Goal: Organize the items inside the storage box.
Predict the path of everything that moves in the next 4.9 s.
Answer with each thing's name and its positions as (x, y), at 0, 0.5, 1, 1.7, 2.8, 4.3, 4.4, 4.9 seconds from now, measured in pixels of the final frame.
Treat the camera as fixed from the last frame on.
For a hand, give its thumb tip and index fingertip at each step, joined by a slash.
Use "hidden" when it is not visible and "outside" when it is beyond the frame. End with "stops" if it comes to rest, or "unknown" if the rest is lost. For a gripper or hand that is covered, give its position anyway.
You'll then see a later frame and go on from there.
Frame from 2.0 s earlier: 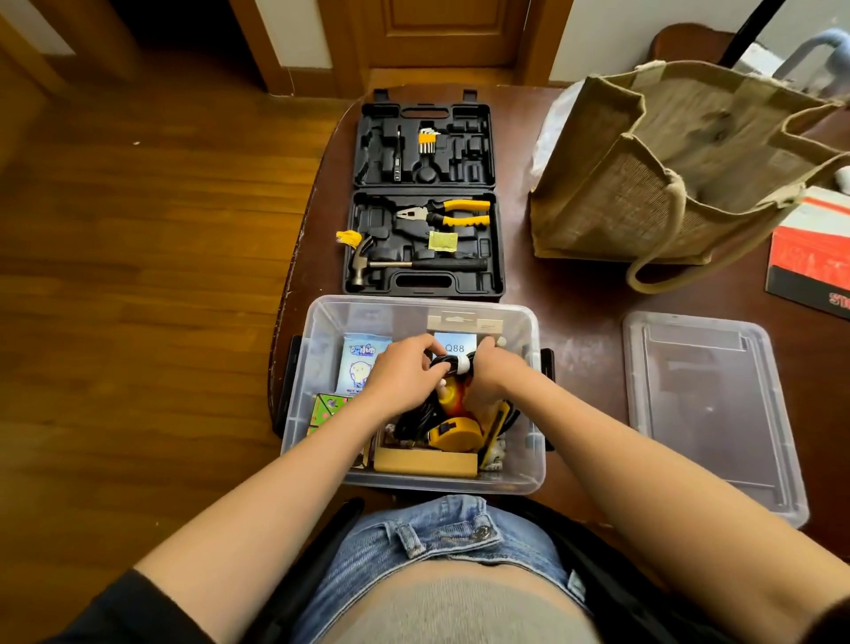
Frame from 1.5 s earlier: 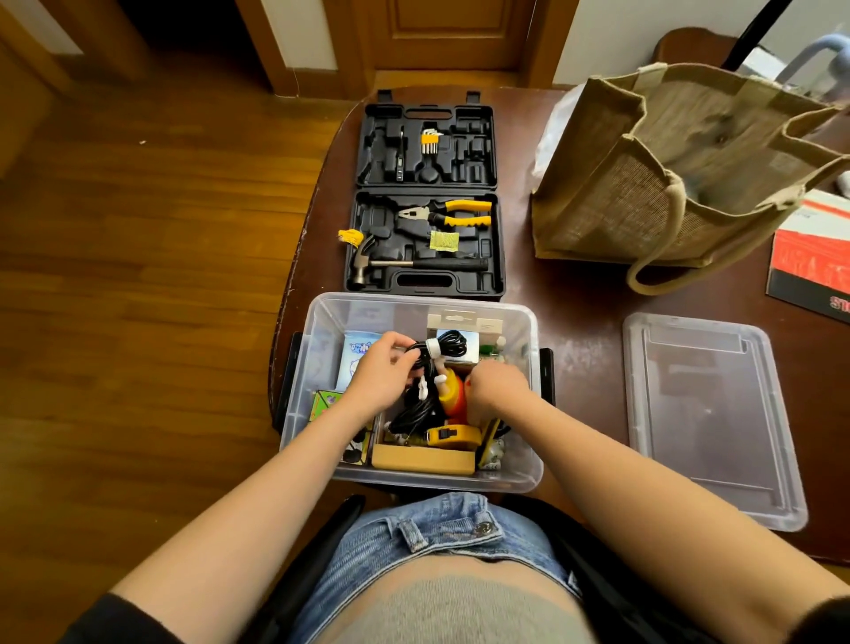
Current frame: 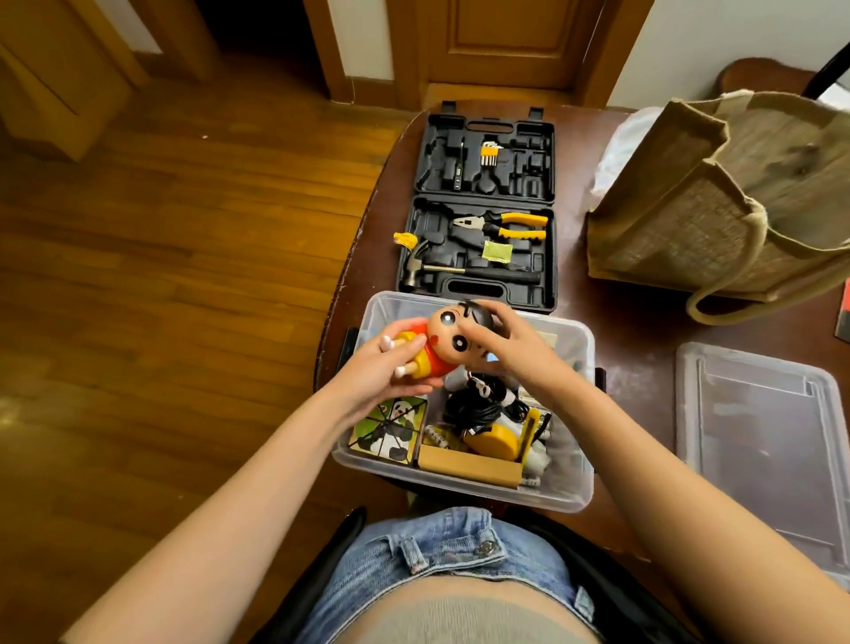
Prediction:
cartoon boy figurine: (442, 340) (416, 339) (391, 338) (403, 333) stops
grey-green handheld fan: (535, 459) (535, 459) (535, 459) (535, 459) hidden (513, 415) (518, 411) (544, 384)
small white device with strap: (456, 380) (456, 380) (456, 380) (456, 380) (469, 373) (447, 405) stops
black cable bundle with white band: (494, 390) (494, 390) (494, 390) (494, 390) hidden (467, 353) (469, 357) (490, 390)
yellow utility knife: (529, 433) (529, 433) (529, 433) (529, 433) (531, 462) (547, 475) stops
left hand: (428, 338)/(435, 324) (352, 306)/(366, 296) (370, 312)/(393, 306) (414, 323)/(431, 317) (465, 388)/(471, 360) (451, 378)/(469, 353) (452, 370)/(465, 335) (448, 371)/(467, 358)
right hand: (455, 322)/(458, 309) (414, 361)/(422, 305) (407, 361)/(438, 321) (498, 351)/(483, 366) (526, 420)/(520, 419) (517, 402)/(518, 400) (518, 394)/(520, 388) (563, 355)/(555, 357)

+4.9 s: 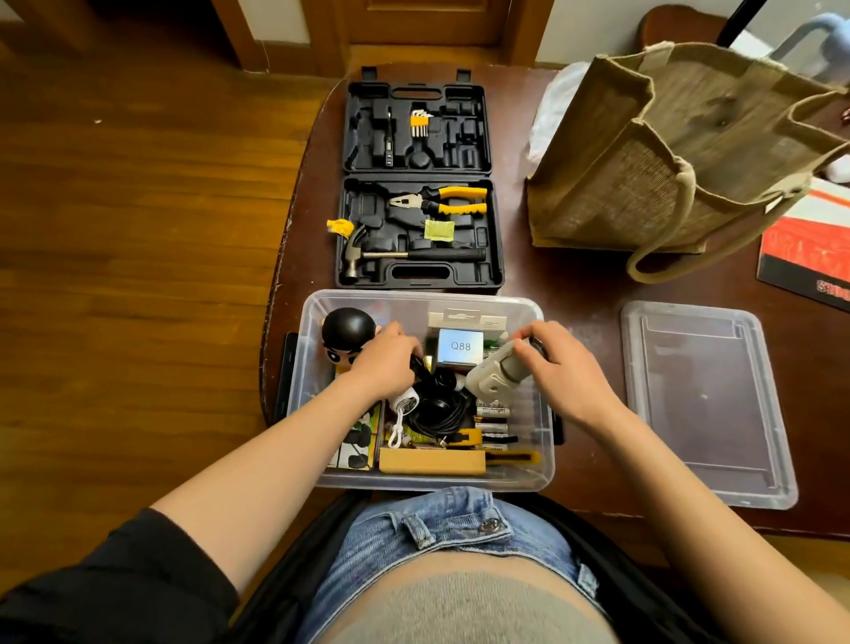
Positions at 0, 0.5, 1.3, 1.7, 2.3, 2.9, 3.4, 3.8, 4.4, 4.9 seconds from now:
grey-green handheld fan: (499, 370) (495, 358) (436, 348) (407, 326) (395, 338) (410, 329) stops
small white device with strap: (404, 401) (404, 401) (404, 401) (404, 401) (404, 401) (404, 401) (395, 383) (399, 381) (426, 377) (418, 374)
left hand: (402, 365)/(420, 349) (434, 391)/(446, 384) (421, 350)/(422, 330) (370, 346)/(386, 336) (383, 368)/(399, 355) (412, 347)/(401, 312) (400, 338)/(394, 311) (361, 333)/(382, 323) (431, 392)/(442, 366) (416, 366)/(432, 374)
right hand: (515, 339)/(508, 341) (520, 323)/(514, 336) (458, 360)/(461, 328) (417, 332)/(410, 303) (403, 335)/(398, 323) (444, 364)/(433, 364) (385, 389)/(416, 389) (392, 384)/(424, 389) (442, 368)/(437, 393) (434, 375)/(426, 363)

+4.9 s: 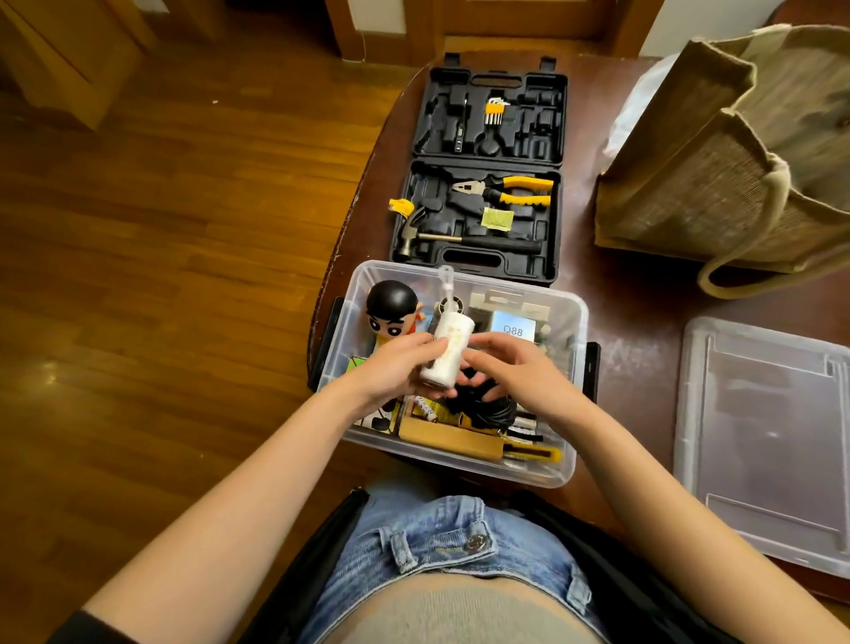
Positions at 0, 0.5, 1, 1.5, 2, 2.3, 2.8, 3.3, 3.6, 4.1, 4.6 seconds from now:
small white device with strap: (448, 349) (443, 345) (441, 350) (431, 328) (424, 333) (426, 332) (431, 331) (436, 330) stops
left hand: (447, 341)/(462, 352) (434, 347)/(436, 358) (417, 322)/(424, 326) (414, 315)/(420, 317) (420, 335)/(425, 323) (432, 356)/(427, 324) (433, 364)/(434, 336) (435, 360)/(433, 337) (430, 365)/(433, 341) (422, 375)/(435, 359) (435, 379)/(441, 355)
right hand: (461, 352)/(457, 340) (441, 353)/(452, 353) (452, 346)/(446, 366) (439, 342)/(452, 337) (448, 338)/(450, 333) (449, 336)/(446, 332) (446, 347)/(445, 331) (441, 372)/(449, 338) (439, 372)/(448, 342) (438, 350)/(444, 303) (488, 369)/(483, 365)

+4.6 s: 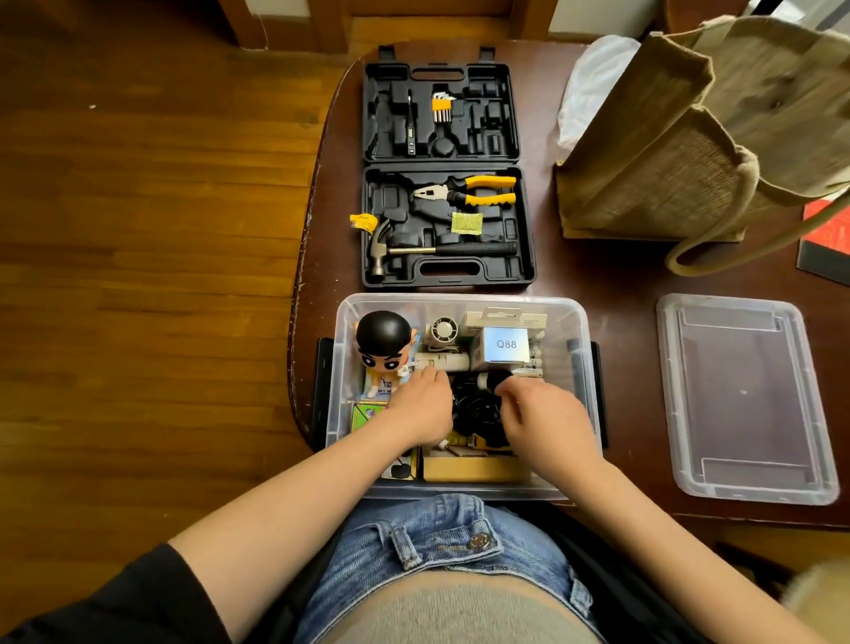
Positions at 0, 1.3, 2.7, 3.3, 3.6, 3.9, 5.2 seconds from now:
large coiled black cable: (477, 413) (500, 425) (420, 358) (429, 358) (429, 353) (426, 353) (457, 355)
black cable bundle with white band: (482, 381) (482, 381) (452, 406) (500, 414) stops
white AA battery: (434, 437) (434, 437) (434, 437) (434, 437) (431, 430) hidden (479, 403)
left hand: (442, 406)/(440, 378) (480, 435)/(490, 409) (423, 372)/(420, 356) (431, 348)/(429, 352) (431, 348)/(429, 350) (429, 351)/(427, 350) (449, 358)/(450, 369)
right hand: (505, 393)/(494, 387) (510, 434)/(494, 405) (444, 417)/(455, 409) (484, 402)/(483, 406) (427, 440)/(443, 424) (474, 420)/(495, 424) (488, 396)/(493, 390)

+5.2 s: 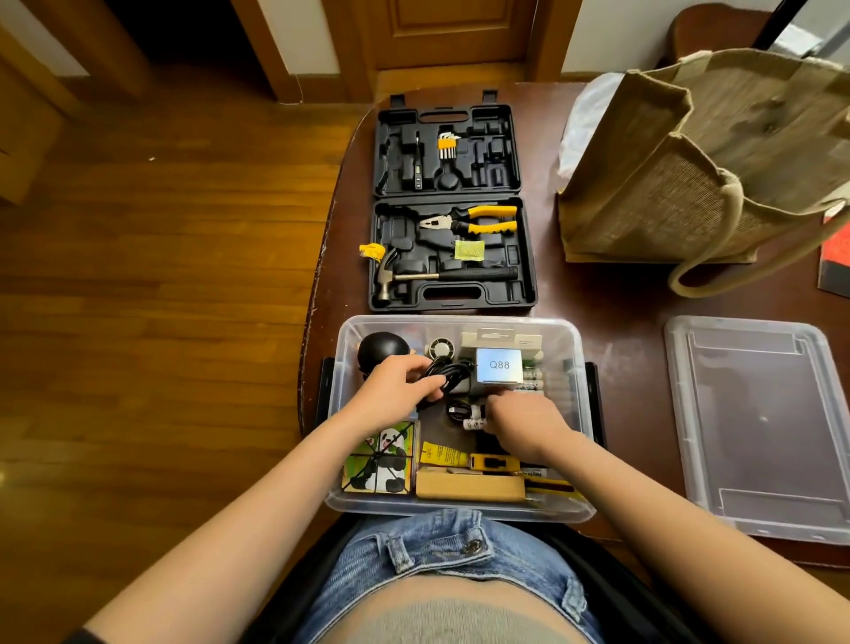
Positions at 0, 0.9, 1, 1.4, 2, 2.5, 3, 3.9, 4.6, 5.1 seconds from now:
large coiled black cable: (448, 373) (461, 405) (462, 399) (466, 401) (466, 399) (443, 386) stops
black cable bundle with white band: (462, 410) (462, 410) (462, 410) (462, 410) (462, 410) (462, 410) (462, 410) (462, 410) (462, 410) (431, 451)
black cable coil with clear tie: (524, 440) (524, 440) (524, 440) (524, 440) (524, 440) (528, 444) (524, 441) (467, 439) (439, 402) (429, 400)
white AA battery: (475, 424) (487, 437) (484, 439) (493, 441) (515, 419) (529, 393) (531, 393) hidden hidden hidden
left hand: (442, 377)/(443, 387) (456, 409)/(457, 403) (453, 399)/(455, 385) (442, 385)/(451, 374) (450, 389)/(440, 369) (515, 439)/(506, 428) (519, 448)/(506, 441) (445, 436)/(460, 433) (436, 389)/(435, 379) (420, 387)/(419, 371)
right hand: (485, 417)/(491, 411) (491, 435)/(500, 426) (493, 439)/(500, 430) (496, 441)/(506, 435) (527, 424)/(542, 438) (541, 397)/(556, 409) (546, 401)/(551, 404) (539, 420)/(529, 427) (466, 439)/(463, 424) (457, 435)/(463, 434)

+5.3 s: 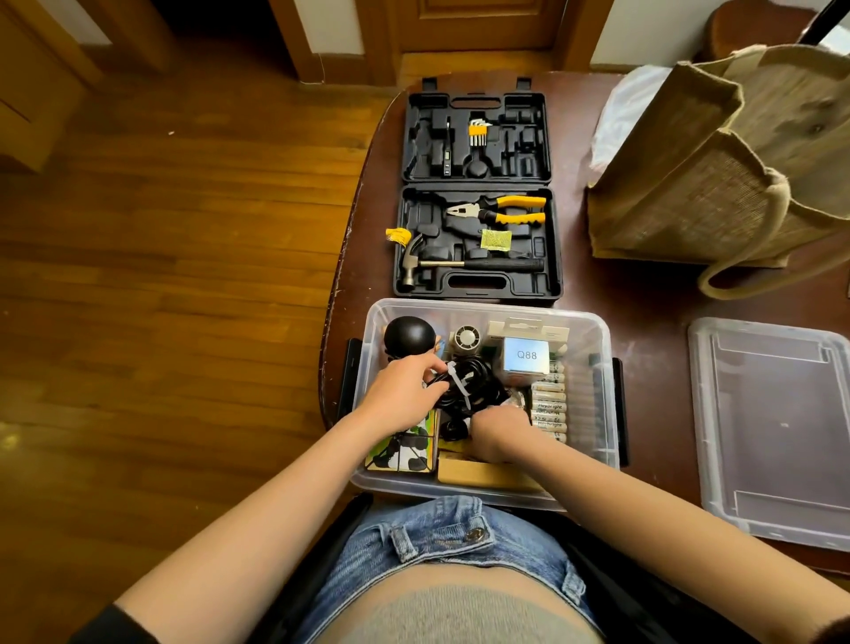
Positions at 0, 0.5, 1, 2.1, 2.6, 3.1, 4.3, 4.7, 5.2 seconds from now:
black cable coil with clear tie: (467, 386) (466, 381) (474, 394) (488, 425) (487, 436) (492, 434) (475, 421) stops
yellow tape measure: (512, 451) (512, 451) (512, 451) (530, 390) (530, 397) (537, 395) hidden hidden hidden
yellow glue tube with red cap: hidden (456, 438) hidden (549, 390) (545, 383) (569, 401) (569, 401) hidden hidden
left hand: (448, 378)/(448, 362) (448, 371)/(449, 357) (459, 391)/(461, 374) (475, 429)/(470, 413) (475, 441)/(472, 419) (463, 430)/(463, 408) (468, 388)/(464, 365) (438, 375)/(457, 362) (444, 373)/(450, 365)
right hand: (473, 434)/(479, 434) (474, 434)/(481, 438) (522, 432)/(532, 426) (522, 428)/(512, 419) (544, 431)/(555, 424) (510, 438)/(528, 440) (496, 387)/(496, 379) (494, 379)/(496, 378) (519, 395)/(502, 384)

